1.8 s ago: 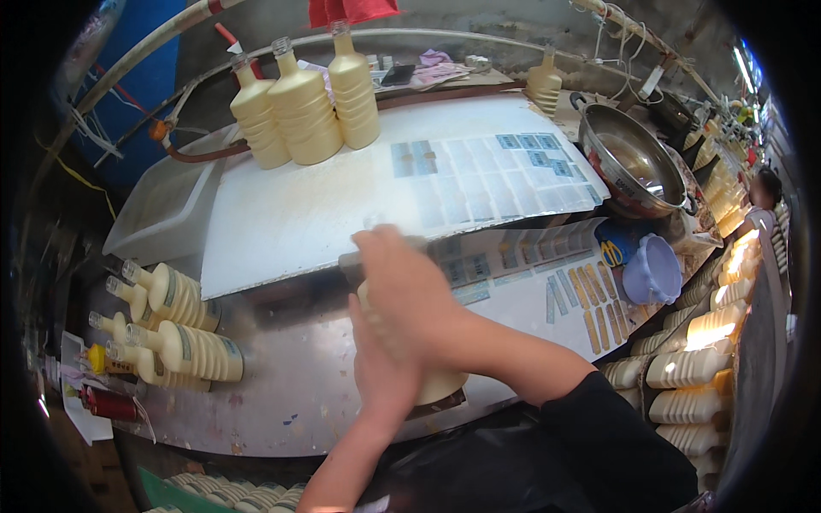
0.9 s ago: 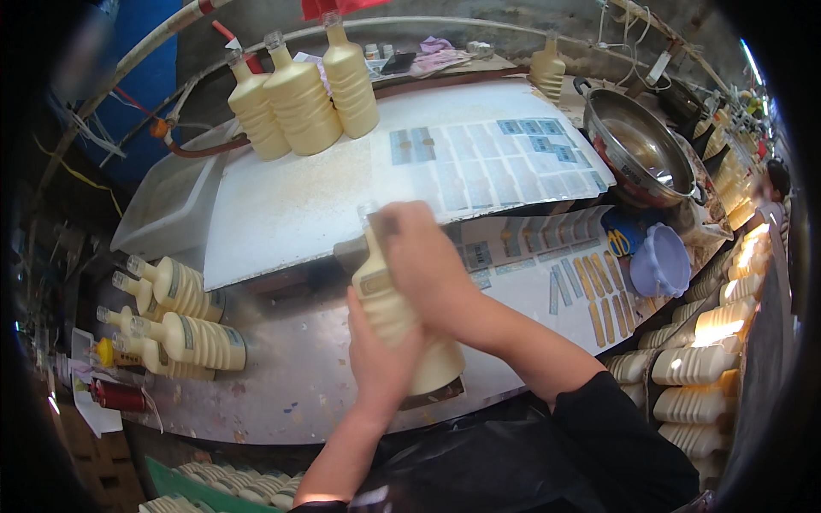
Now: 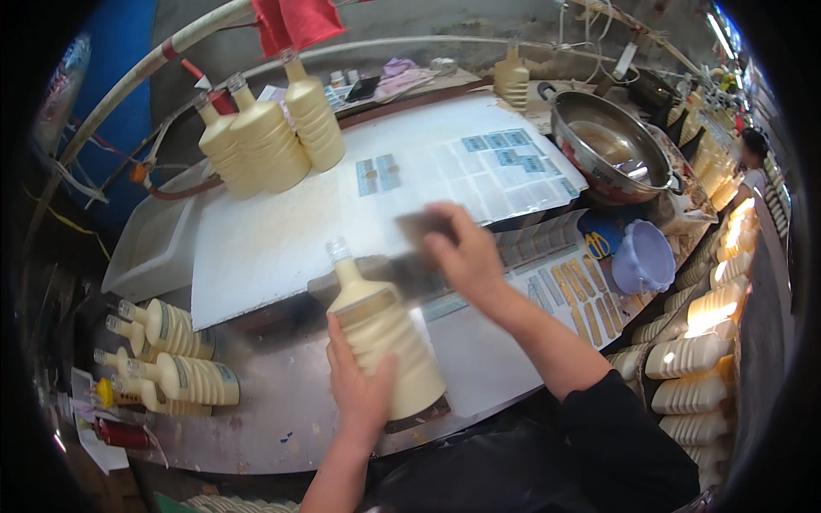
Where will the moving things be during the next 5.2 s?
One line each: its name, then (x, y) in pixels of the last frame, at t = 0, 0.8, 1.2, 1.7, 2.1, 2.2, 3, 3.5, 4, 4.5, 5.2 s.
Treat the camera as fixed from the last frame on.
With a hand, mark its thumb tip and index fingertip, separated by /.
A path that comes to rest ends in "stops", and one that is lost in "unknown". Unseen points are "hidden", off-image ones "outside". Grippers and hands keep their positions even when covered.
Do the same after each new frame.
brown flat scraper: (422, 230) (452, 315) (467, 364) (468, 393) (468, 412) (467, 412) (474, 406) (468, 414) (456, 365) (424, 398) (421, 406)
wide blue label with gold square: (387, 172) (417, 216) (412, 289) (404, 395) (405, 394) (405, 392) (406, 392) (405, 391) (405, 392) (400, 389) (407, 387)
left hand: (392, 355)/(330, 314) (399, 358)/(331, 319) (408, 396)/(342, 356) (389, 388)/(350, 357) (383, 388)/(350, 355) (387, 387)/(350, 356) (378, 390)/(348, 357) (381, 392)/(347, 359) (379, 391)/(347, 359) (382, 393)/(353, 368) (405, 402)/(366, 374)
right hand: (433, 239)/(429, 209) (441, 259)/(434, 241) (441, 332)/(428, 329) (455, 391)/(441, 389) (429, 374)/(429, 344) (423, 375)/(427, 343) (426, 370)/(421, 346) (421, 379)/(421, 344) (452, 349)/(438, 335) (432, 402)/(434, 383) (430, 404)/(427, 388)

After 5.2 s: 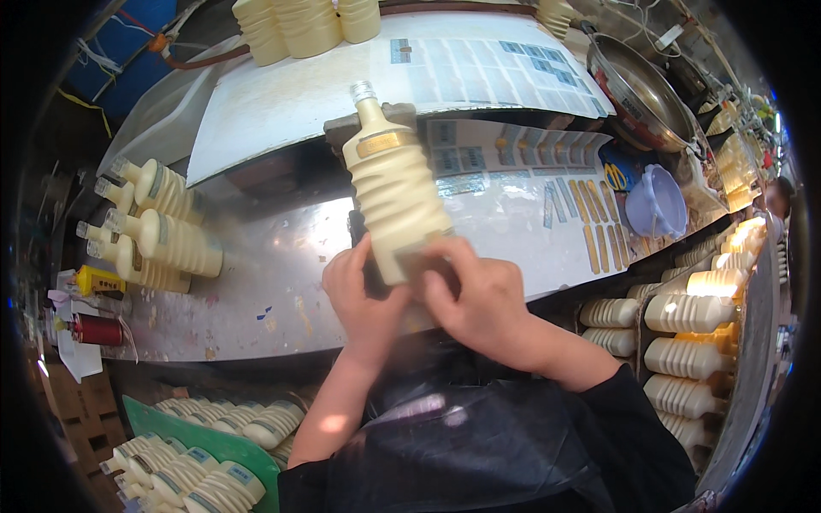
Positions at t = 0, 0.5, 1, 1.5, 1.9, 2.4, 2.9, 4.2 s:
cream ribbed bottle: (396, 196) (395, 196) (395, 195) (395, 194) (389, 196) (387, 195) (379, 195) (389, 197)
brown flat scraper: (427, 272) (460, 269) (439, 281) (430, 277) (422, 229) (430, 229) (431, 218) hidden
wide blue label with gold square: (412, 255) (414, 252) (416, 253) (414, 254) (405, 262) (394, 264) (374, 257) (411, 258)
left hand: (403, 281)/(367, 237) (400, 278)/(360, 238) (406, 277)/(369, 235) (412, 280)/(373, 238) (408, 279)/(368, 239) (420, 276)/(360, 212) (387, 278)/(333, 217) (409, 271)/(356, 227)
right hand: (438, 272)/(438, 250) (468, 255)/(471, 239) (452, 266)/(449, 246) (445, 260)/(443, 237) (427, 215)/(428, 192) (436, 222)/(440, 196) (443, 205)/(444, 180) (430, 315)/(408, 298)

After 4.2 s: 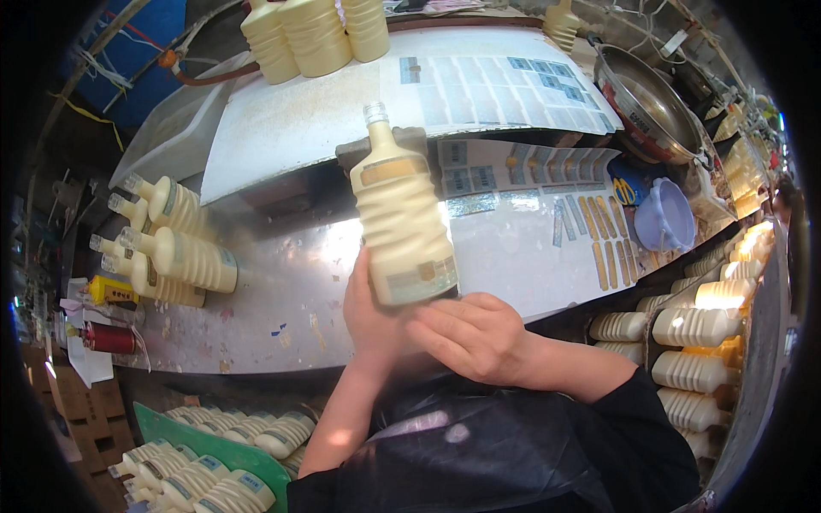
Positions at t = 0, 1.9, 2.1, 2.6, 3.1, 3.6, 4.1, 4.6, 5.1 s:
brown flat scraper: hidden (494, 229) (521, 259) (494, 281) hidden hidden hidden (497, 272) (459, 219)
narrow blue label strip: (472, 206) (472, 206) (472, 206) (466, 210) (503, 237) (536, 281) (543, 298) (484, 248) (389, 178)
left hand: (421, 290)/(369, 247) (428, 300)/(423, 267) (423, 300)/(425, 265) (422, 305)/(415, 275) (426, 299)/(414, 273) (409, 290)/(389, 257) (418, 296)/(380, 243) (392, 247)/(356, 205) (351, 174)/(364, 175)
right hand: (440, 336)/(419, 321) (485, 196)/(473, 199) (499, 210)/(488, 226) (490, 244)/(489, 216) (517, 261)/(515, 245) (557, 325)/(549, 308) (555, 310)/(550, 329) (447, 211)/(456, 216) (419, 170)/(425, 179)

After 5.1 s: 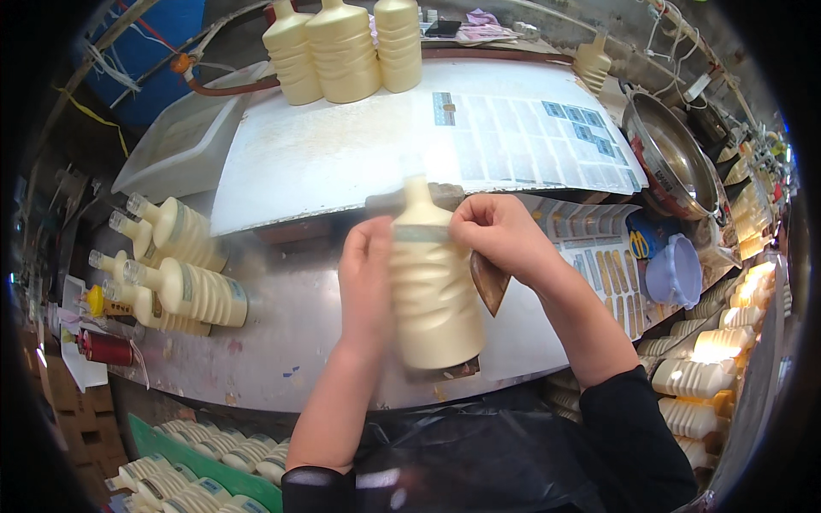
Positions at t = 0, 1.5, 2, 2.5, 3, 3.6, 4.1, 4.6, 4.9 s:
brown flat scraper: (489, 282) (483, 293) (484, 292) (493, 301) (477, 293) (467, 293) (470, 294) (467, 294) (495, 289)
left hand: (382, 227)/(393, 224) (388, 244)/(379, 225) (388, 246)/(380, 226) (423, 276)/(390, 235) (402, 245)/(387, 227) (397, 240)/(389, 227) (408, 249)/(391, 230) (406, 246)/(391, 228) (423, 271)/(382, 237)
right hand: (453, 228)/(457, 236) (447, 229)/(453, 225) (446, 232)/(454, 224) (458, 244)/(455, 221) (439, 239)/(452, 220) (431, 240)/(455, 219) (435, 241)/(457, 220) (432, 240)/(458, 220) (464, 231)/(471, 216)

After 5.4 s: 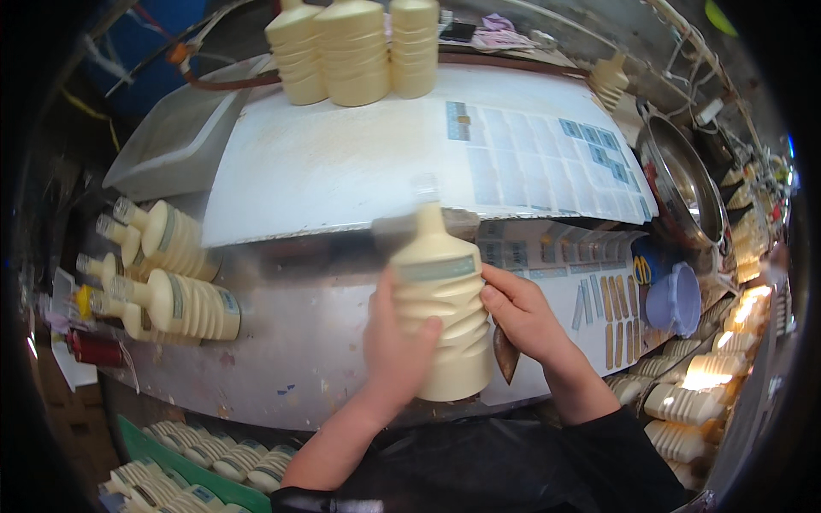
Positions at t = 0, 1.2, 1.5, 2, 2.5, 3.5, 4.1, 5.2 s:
brown flat scraper: (505, 353) (484, 327) (486, 327) (490, 326) (490, 326) (498, 322) (491, 329) (488, 324)
left hand: (433, 320)/(391, 268) (384, 262)/(388, 250) (394, 265)/(388, 249) (384, 266)/(385, 249) (389, 267)/(388, 252) (379, 270)/(387, 251) (390, 266)/(384, 254) (389, 260)/(389, 249)
right hand: (482, 287)/(462, 264) (448, 260)/(450, 252) (450, 260)/(449, 253) (456, 257)/(449, 253) (454, 259)/(450, 253) (473, 254)/(449, 244) (458, 257)/(444, 247) (461, 254)/(448, 249)

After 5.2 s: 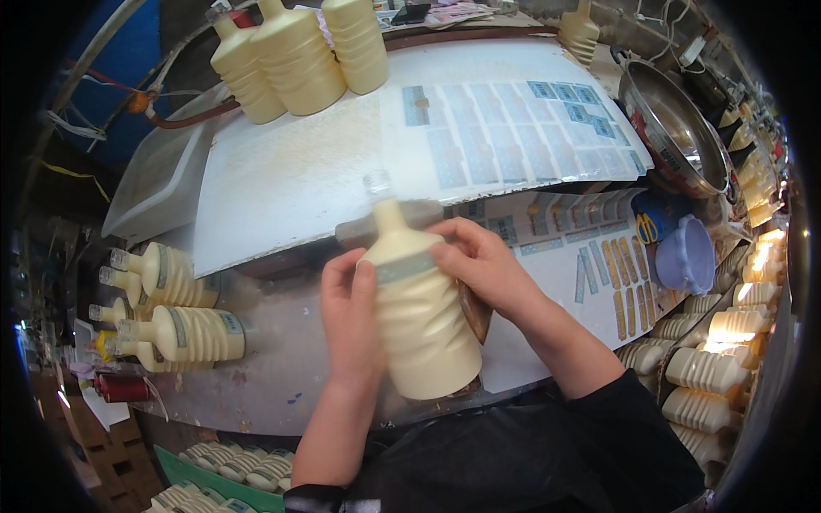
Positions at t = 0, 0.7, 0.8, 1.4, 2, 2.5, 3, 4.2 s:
brown flat scraper: (476, 313) (428, 213) (438, 212) (371, 209) (388, 223) (439, 209) stops
left hand: (363, 263)/(363, 252) (373, 276)/(361, 255) (371, 279)/(361, 256) (434, 307)/(366, 267) (434, 301)/(368, 265) (378, 266)/(379, 254) (431, 331)/(372, 273) (431, 325)/(379, 259)
right hand: (435, 246)/(425, 241) (435, 204)/(435, 171) (446, 204)/(447, 174) (388, 232)/(373, 193) (409, 224)/(389, 186) (453, 211)/(447, 175) (458, 215)/(457, 177) (457, 209)/(450, 175)

